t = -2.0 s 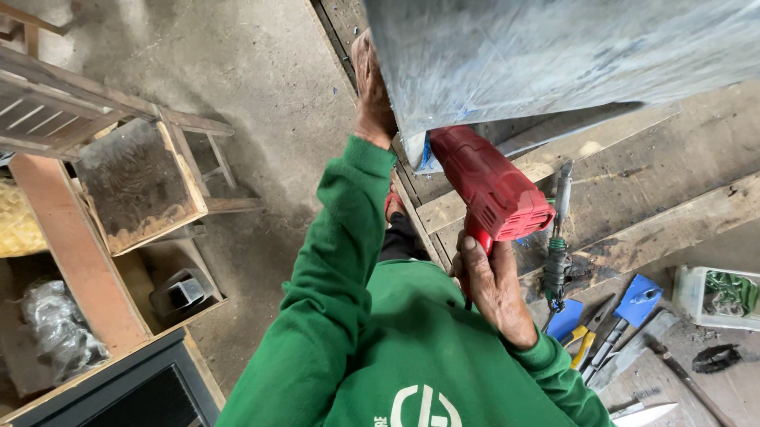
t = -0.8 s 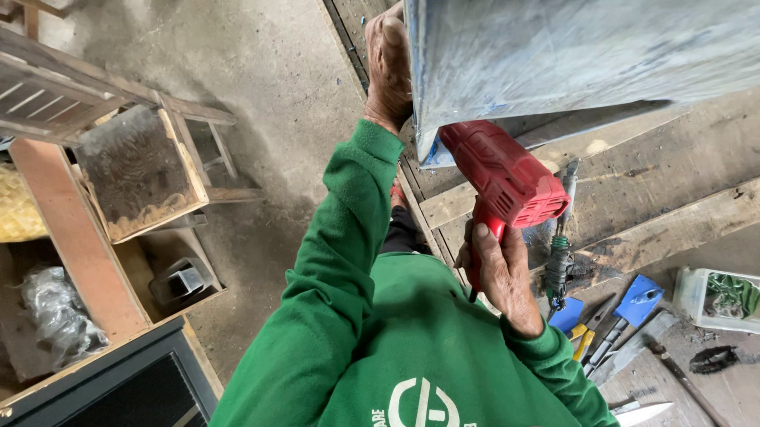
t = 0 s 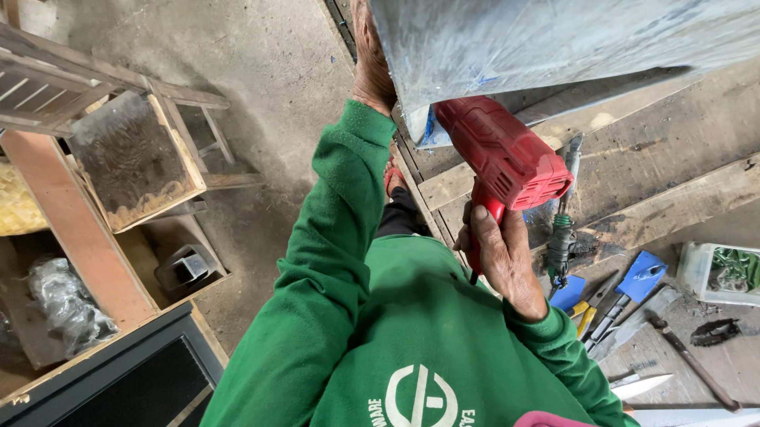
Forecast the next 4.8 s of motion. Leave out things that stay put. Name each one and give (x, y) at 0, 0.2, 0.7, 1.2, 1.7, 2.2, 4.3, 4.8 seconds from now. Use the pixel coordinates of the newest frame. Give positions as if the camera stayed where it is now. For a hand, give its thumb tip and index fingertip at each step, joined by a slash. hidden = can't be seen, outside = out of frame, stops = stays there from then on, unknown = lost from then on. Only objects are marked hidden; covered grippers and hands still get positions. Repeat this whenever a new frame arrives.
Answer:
left hand: (424, 32)/outside (423, 37)/outside (421, 37)/outside (421, 35)/outside (431, 22)/outside (396, 18)/outside (432, 26)/outside (444, 29)/outside

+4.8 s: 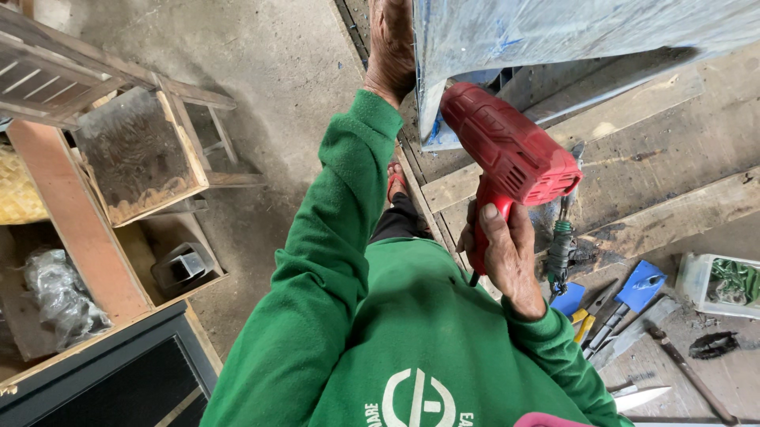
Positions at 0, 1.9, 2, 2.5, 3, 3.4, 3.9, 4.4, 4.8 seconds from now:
red heat gun: (511, 149) (519, 165) (520, 166) (518, 170) (515, 172) (507, 184) (509, 190) (490, 201) (493, 190)
left hand: (456, 28)/outside (433, 4)/outside (411, 3)/outside (470, 124)/(429, 46) (465, 108)/(446, 61) (476, 111)/(456, 56) (448, 131)/(437, 67) (478, 267)/(487, 223) (503, 244)/(509, 204)
right hand: (491, 207)/(484, 188) (504, 227)/(499, 201) (505, 226)/(497, 205) (501, 229)/(494, 207) (493, 229)/(490, 209) (482, 238)/(485, 212) (481, 239)/(476, 223) (465, 255)/(469, 232) (475, 252)/(479, 224)

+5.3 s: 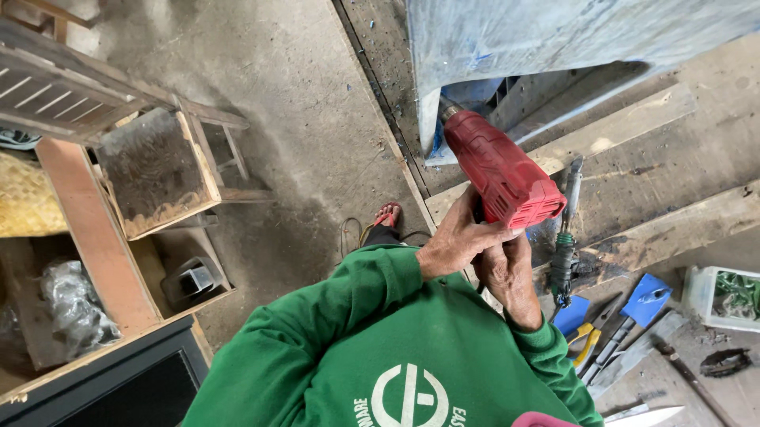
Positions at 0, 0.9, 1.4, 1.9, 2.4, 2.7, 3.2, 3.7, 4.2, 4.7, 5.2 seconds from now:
red heat gun: (501, 172) (504, 161) (499, 157) (482, 152) (494, 164) (498, 167) (500, 174) (498, 170) (489, 171) (487, 166) (484, 165)
left hand: (515, 230)/(509, 185) (518, 214)/(521, 180) (497, 211)/(501, 178) (436, 124)/(398, 55) (438, 121)/(405, 38) (445, 125)/(420, 49) (444, 125)/(419, 56) (436, 117)/(418, 49) (433, 110)/(408, 36) (432, 110)/(390, 18) (430, 115)/(397, 26)
right hand: (491, 235)/(491, 210) (496, 226)/(494, 202) (484, 210)/(482, 196) (460, 205)/(460, 204) (470, 214)/(470, 205) (472, 218)/(472, 210) (478, 228)/(474, 217) (480, 225)/(480, 205) (472, 225)/(470, 208) (472, 221)/(469, 204) (470, 220)/(468, 199)

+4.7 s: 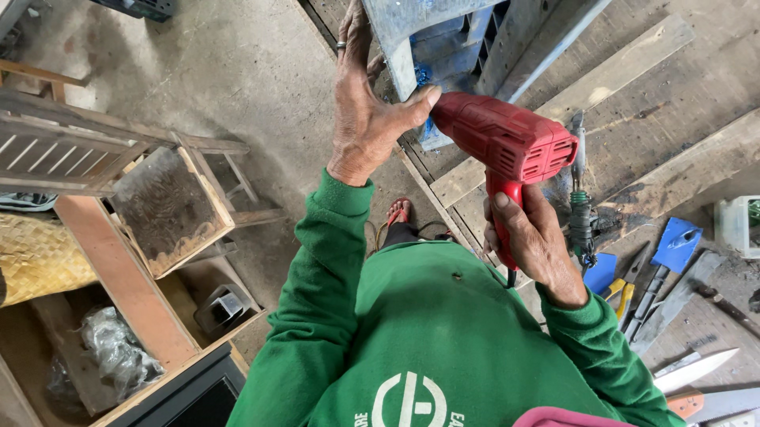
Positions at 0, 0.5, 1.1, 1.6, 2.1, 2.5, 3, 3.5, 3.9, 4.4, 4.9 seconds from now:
red heat gun: (505, 139) (501, 138) (499, 137) (500, 137) (502, 131) (499, 132) (491, 129) (497, 133) (505, 147) (521, 149) (530, 147)
left hand: (438, 93)/(378, 9) (437, 99)/(386, 15) (436, 101)/(375, 10) (437, 100)/(374, 12) (404, 100)/(371, 20) (390, 137)/(395, 124) (456, 183)/(473, 208) (431, 161)/(430, 159) (459, 111)/(396, 14) (443, 98)/(415, 65) (462, 100)/(451, 55)
right hand: (502, 198)/(493, 182) (499, 198)/(491, 177) (496, 196)/(488, 180) (495, 195)/(488, 175) (492, 191)/(487, 174) (490, 191)/(483, 179) (481, 187)/(474, 179) (479, 189)/(475, 175) (477, 205)/(477, 186) (506, 211)/(494, 196) (520, 207)/(511, 193)

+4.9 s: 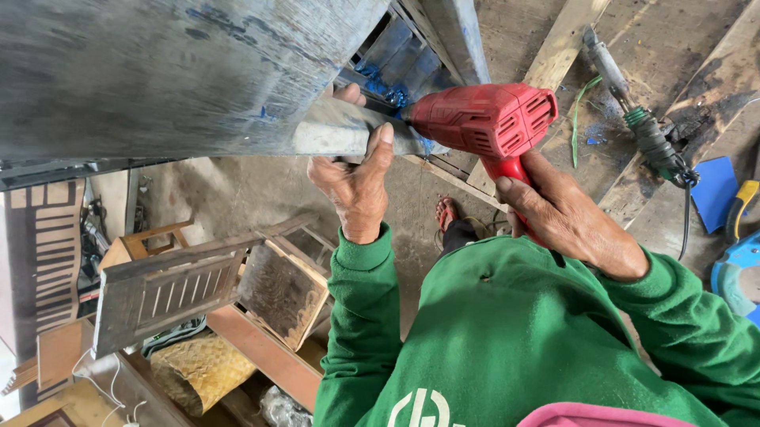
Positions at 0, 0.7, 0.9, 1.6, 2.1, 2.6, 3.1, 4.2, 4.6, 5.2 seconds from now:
red heat gun: (483, 122) (498, 121) (497, 122) (492, 122) (491, 121) (491, 119) (489, 119) (469, 125) (471, 116) (472, 110)
left hand: (386, 129)/(354, 102) (389, 129)/(360, 100) (389, 127)/(361, 104) (385, 131)/(362, 115) (387, 130)/(362, 117) (387, 130)/(363, 114) (386, 130)/(364, 115) (391, 133)/(371, 130) (336, 159)/(339, 137) (397, 160)/(384, 147)
right hand: (503, 184)/(496, 171) (517, 183)/(506, 171) (517, 185)/(506, 172) (512, 184)/(503, 173) (512, 184)/(502, 171) (510, 181)/(504, 173) (511, 181)/(503, 172) (481, 183)/(477, 182) (487, 174)/(475, 160) (489, 168)/(483, 159)

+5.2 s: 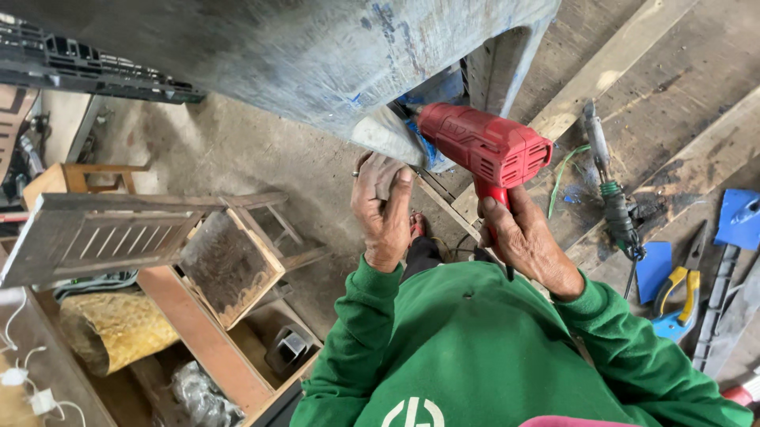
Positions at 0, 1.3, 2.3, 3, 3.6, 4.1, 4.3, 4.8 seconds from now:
red heat gun: (483, 145) (494, 150) (462, 132) (455, 144) (449, 130) (457, 133) (452, 134) (452, 128)
left hand: (405, 172)/(396, 156) (425, 162)/(413, 151) (415, 168)/(402, 156) (402, 181)/(393, 164) (355, 155)/(361, 122) (370, 175)/(365, 158) (382, 162)/(361, 131) (388, 154)/(360, 119)
right hand: (486, 202)/(481, 191) (497, 206)/(491, 196) (459, 182)/(462, 170) (451, 192)/(455, 177) (452, 181)/(453, 175) (459, 184)/(457, 164) (458, 186)/(454, 166) (459, 186)/(460, 172)

